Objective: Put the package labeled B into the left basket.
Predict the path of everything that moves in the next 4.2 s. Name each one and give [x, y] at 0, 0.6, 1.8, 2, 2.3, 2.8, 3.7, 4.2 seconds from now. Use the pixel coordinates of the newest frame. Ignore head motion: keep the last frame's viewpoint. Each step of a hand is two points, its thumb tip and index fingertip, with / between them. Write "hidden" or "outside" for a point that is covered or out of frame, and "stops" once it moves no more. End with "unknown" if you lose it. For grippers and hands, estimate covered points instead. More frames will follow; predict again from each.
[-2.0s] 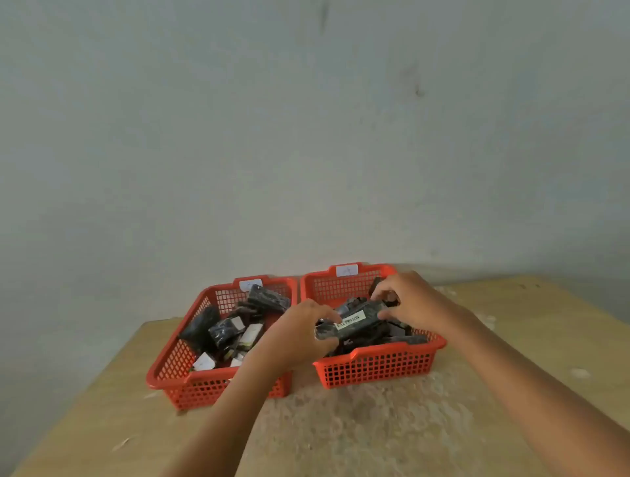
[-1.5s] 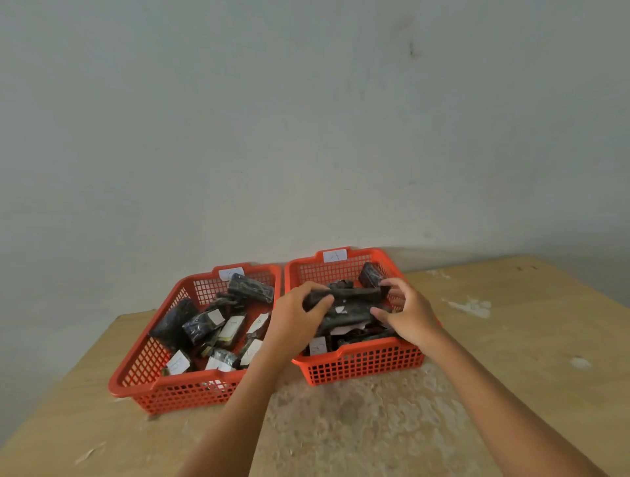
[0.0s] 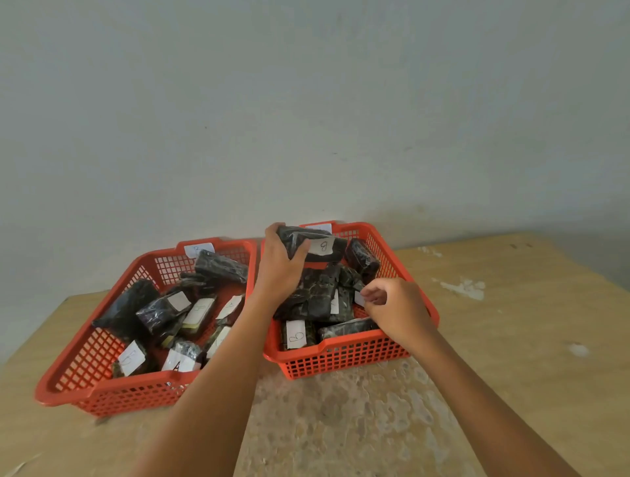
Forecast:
long black box package labeled B: [313, 244] [196, 253] [208, 331] stops
flat black pouch labeled A: [315, 291] [280, 315] [285, 269] [296, 260] [294, 257] [291, 267] stops
small camouflage package labeled B: [297, 334] [297, 334] [297, 334] [297, 334] [297, 334] [297, 334] [297, 334] [266, 282]
left hand: [304, 240]/[284, 226] [193, 209]/[185, 215] [267, 263]/[265, 257] [267, 255]/[262, 241] [274, 261]/[290, 239] [281, 279]/[287, 244] [310, 293]/[310, 295] [276, 282]/[276, 262]
right hand: [370, 301]/[360, 293] [288, 308]/[281, 298] [351, 300]/[342, 269] [352, 304]/[344, 275] [364, 297]/[351, 277] [366, 304]/[349, 283] [336, 317]/[347, 305] [316, 307]/[320, 306]

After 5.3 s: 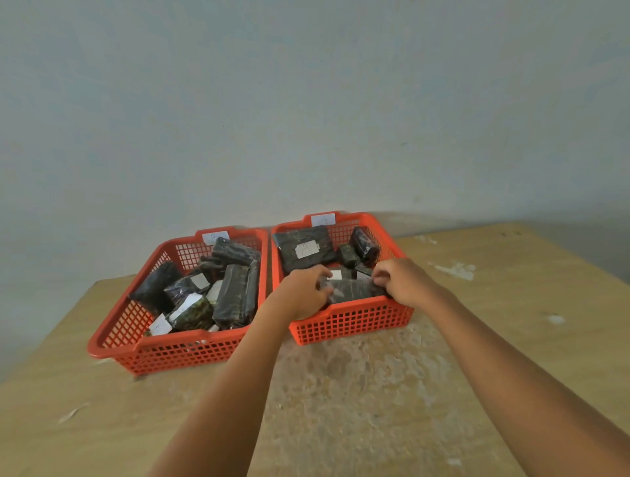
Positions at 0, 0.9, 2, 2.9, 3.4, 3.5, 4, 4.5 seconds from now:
long dark package labeled A: [352, 289] [338, 265] [343, 308] stops
small black package labeled B: hidden hidden [323, 250] [220, 274] stops
dark green block package labeled B: [348, 256] [348, 256] [348, 256] [348, 256] [348, 256] [354, 254] [345, 237] [338, 229]
left hand: [331, 286]/[332, 276] [302, 241]/[305, 249] [317, 246]/[304, 237] [329, 233]/[338, 229] [351, 241]/[349, 227] [364, 261]/[357, 238] [331, 232]/[334, 232] [339, 228]/[324, 223]
right hand: [376, 281]/[373, 286] [373, 243]/[381, 291] [323, 254]/[324, 248] [393, 260]/[377, 248] [393, 260]/[377, 243] [394, 261]/[377, 244] [392, 261]/[375, 243] [369, 258]/[368, 250]

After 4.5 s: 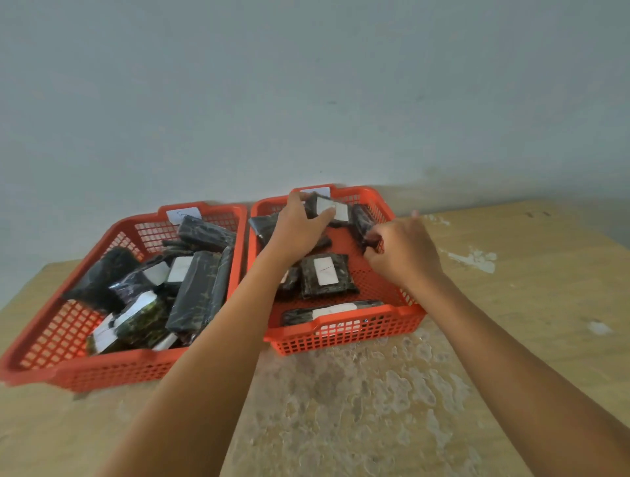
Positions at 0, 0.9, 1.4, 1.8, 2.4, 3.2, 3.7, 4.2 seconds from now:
flat black pouch labeled A: [266, 228] [266, 228] [266, 228] [266, 228] [266, 228] [308, 230] [322, 239] [319, 238]
dark green block package labeled B: [331, 210] [167, 290] stops
left hand: [332, 208]/[315, 201] [255, 260]/[271, 249] [374, 242]/[378, 215] [357, 225]/[338, 217] [344, 230]/[339, 228] [314, 257]/[291, 216] [311, 251]/[326, 233] [284, 247]/[295, 250]
right hand: [370, 247]/[369, 236] [313, 267]/[335, 289] [376, 264]/[381, 272] [377, 259]/[388, 274] [374, 257]/[384, 273] [373, 256]/[384, 275] [369, 256]/[382, 278] [337, 252]/[357, 276]

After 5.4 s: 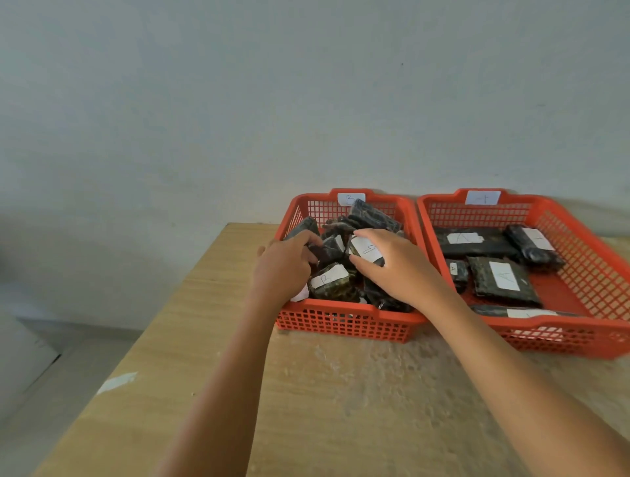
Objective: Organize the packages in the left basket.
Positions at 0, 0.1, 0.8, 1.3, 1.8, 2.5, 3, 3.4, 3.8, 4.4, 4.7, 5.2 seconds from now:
dark green block package labeled B: [366, 250] [366, 250] [358, 289] stops
shiny plastic-wrapped package labeled A: [330, 248] [330, 248] [329, 251] [323, 242] [338, 250] [347, 229] [341, 237] [380, 220] [514, 256] [468, 266] stops
soft black pouch labeled B: [303, 230] [303, 230] [303, 230] [303, 230] [303, 230] [303, 230] [303, 230] [303, 230] [303, 230] [309, 239] [320, 250] [341, 244]
left hand: [299, 250]/[317, 242] [292, 250]/[313, 236] [317, 247]/[322, 235] [291, 235]/[310, 230] [308, 238]/[327, 238] [316, 219]/[324, 249] [320, 225]/[317, 266] [369, 222]/[341, 261] [452, 266]/[455, 267] [310, 258]/[288, 233] [321, 263]/[311, 239] [313, 250]/[328, 238]
right hand: [350, 256]/[354, 229] [345, 260]/[354, 228] [387, 240]/[372, 255] [353, 270]/[363, 223] [356, 264]/[366, 224] [362, 245]/[374, 223] [369, 233]/[374, 242] [407, 212]/[413, 212] [552, 248]/[572, 276] [369, 259]/[370, 255] [368, 262]/[368, 255] [366, 264]/[376, 219]

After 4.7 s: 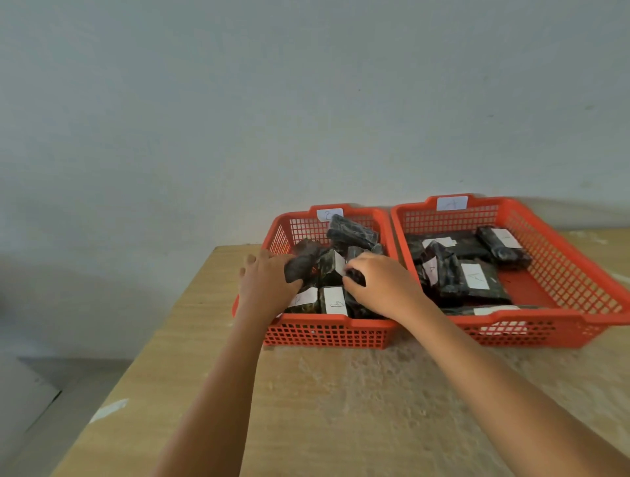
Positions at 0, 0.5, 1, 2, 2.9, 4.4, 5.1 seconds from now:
soft black pouch labeled B: [299, 266] [316, 259] [325, 258] [304, 274] stops
gray-black rectangular package with white label: [352, 232] [352, 232] [352, 232] [352, 232] [352, 232] [346, 233] [337, 221]
small flat dark packet labeled B: hidden hidden hidden [316, 248] [318, 245] [315, 241] [321, 235]
left hand: [300, 278]/[291, 256] [289, 266]/[301, 254] [308, 273]/[315, 258] [295, 236]/[301, 229] [291, 240]/[308, 244] [301, 237]/[317, 230] [325, 212]/[324, 197]
right hand: [342, 273]/[343, 267] [340, 276]/[347, 232] [329, 284]/[342, 243] [346, 273]/[350, 280] [344, 272]/[346, 273] [353, 229]/[357, 223] [343, 237]/[346, 214]

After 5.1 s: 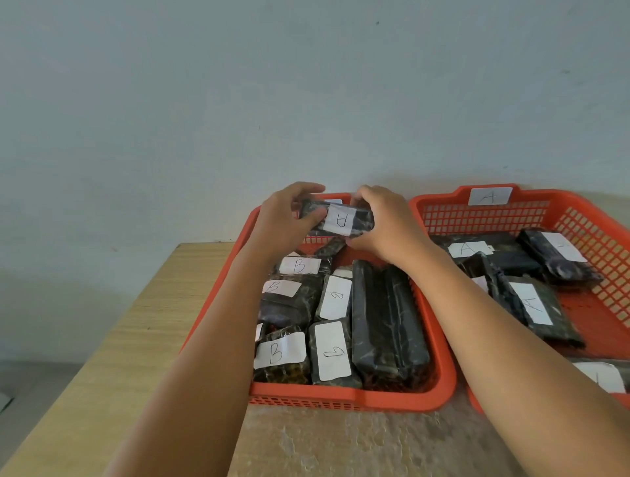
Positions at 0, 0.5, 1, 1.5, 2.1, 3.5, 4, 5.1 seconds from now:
long black box package labeled B: [386, 323] [386, 323] [386, 323] [386, 323] [386, 323] [314, 213] [331, 235] [307, 253]
small black package labeled B: [335, 298] [335, 298] [335, 298] [335, 298] [335, 298] [335, 298] [335, 298] [342, 269]
gray-black rectangular package with white label: [337, 218] [448, 196] [458, 215] [469, 237] stops
tiny dark package with white label: [331, 248] [331, 248] [331, 248] [335, 247] [347, 239] [365, 250] hidden hidden
left hand: [320, 207]/[319, 185] [355, 229]/[364, 210] [336, 220]/[344, 206] [348, 254]/[329, 246] [325, 223]/[322, 233] [330, 208]/[303, 182] [323, 242]/[338, 217] [314, 228]/[322, 225]
right hand: [345, 241]/[350, 209] [467, 205]/[467, 176] [435, 186]/[451, 203] [362, 252]/[347, 242] [365, 238]/[358, 225] [342, 192]/[337, 191] [349, 268]/[351, 263] [346, 271]/[346, 250]

